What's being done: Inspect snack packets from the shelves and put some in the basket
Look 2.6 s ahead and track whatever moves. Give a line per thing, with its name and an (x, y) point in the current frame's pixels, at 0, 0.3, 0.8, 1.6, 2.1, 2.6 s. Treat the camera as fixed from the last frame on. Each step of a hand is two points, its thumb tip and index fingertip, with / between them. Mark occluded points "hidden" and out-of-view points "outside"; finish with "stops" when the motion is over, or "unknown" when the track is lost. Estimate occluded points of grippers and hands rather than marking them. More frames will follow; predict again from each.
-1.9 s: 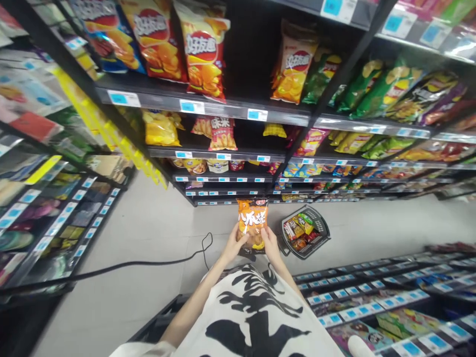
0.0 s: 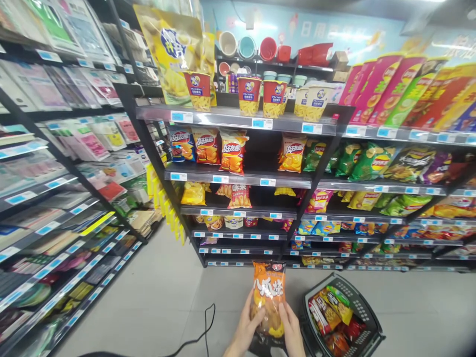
orange snack bag: (269, 300) (270, 299) (269, 300) (271, 311) (270, 323) (273, 327)
left hand: (262, 308)/(258, 286) (263, 307)/(258, 287) (262, 306)/(254, 281) (263, 312)/(266, 304) (260, 323)/(264, 311) (259, 335)/(264, 315)
right hand: (279, 305)/(272, 300) (281, 304)/(274, 299) (282, 303)/(274, 297) (282, 306)/(279, 296) (286, 303)/(282, 296) (285, 306)/(286, 300)

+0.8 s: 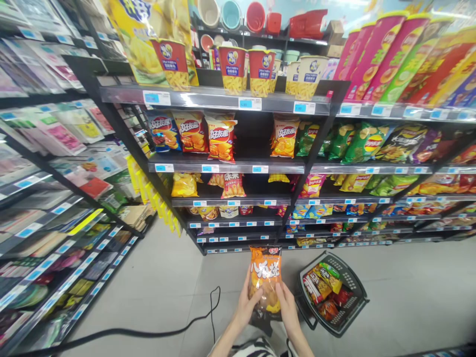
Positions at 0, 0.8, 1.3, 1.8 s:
orange snack bag: (266, 282) (268, 291) (267, 302) (270, 305)
left hand: (259, 288)/(250, 265) (260, 293)/(263, 285) (257, 303)/(262, 291) (256, 314)/(261, 295)
right hand: (278, 284)/(270, 279) (278, 287)/(275, 278) (282, 283)/(278, 277) (280, 286)/(281, 280)

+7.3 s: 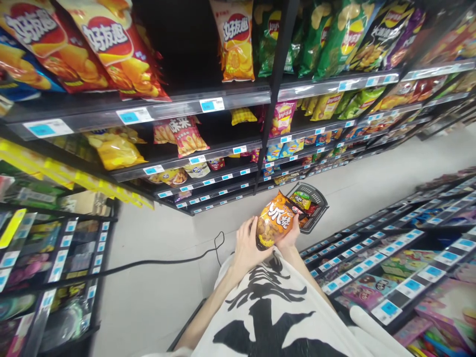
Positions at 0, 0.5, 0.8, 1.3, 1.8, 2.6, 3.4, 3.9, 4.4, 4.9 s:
orange snack bag: (274, 221) (274, 221) (274, 220) (274, 221) (274, 220) (281, 220) (276, 223) (274, 227) (259, 231) (272, 223)
left hand: (269, 246)/(257, 216) (269, 245)/(257, 216) (269, 246)/(257, 216) (269, 246)/(258, 216) (269, 246)/(257, 215) (260, 243)/(257, 224) (260, 236)/(256, 237) (260, 242)/(255, 233) (256, 235)/(245, 212) (272, 232)/(276, 218)
right hand: (296, 214)/(282, 207) (296, 214)/(282, 206) (295, 214)/(281, 206) (295, 214)/(282, 206) (294, 214)/(281, 207) (301, 208)/(286, 202) (291, 207)/(277, 205) (289, 210)/(273, 209) (257, 224)/(254, 218) (271, 226)/(268, 218)

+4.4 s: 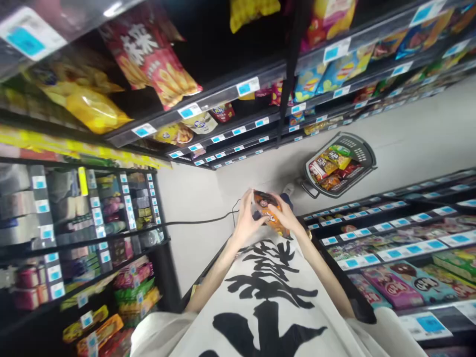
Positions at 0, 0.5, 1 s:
orange snack bag: (271, 213) (291, 202) (305, 201)
left hand: (268, 217)/(254, 190) (288, 212)/(297, 195) (301, 205)/(306, 194)
right hand: (269, 205)/(267, 194) (287, 207)/(285, 193) (305, 209)/(303, 191)

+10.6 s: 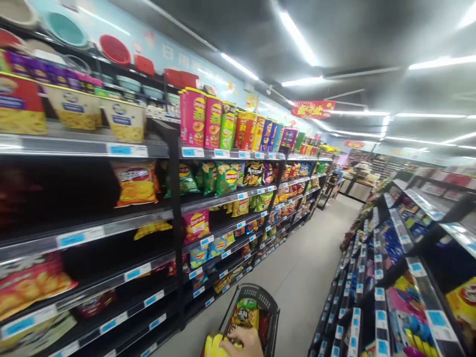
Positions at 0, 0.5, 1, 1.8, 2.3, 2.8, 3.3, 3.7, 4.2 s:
red and yellow fries snack box: hidden outside (204, 354) (200, 335) (199, 328) (198, 331) (198, 327) (196, 333) (196, 336)

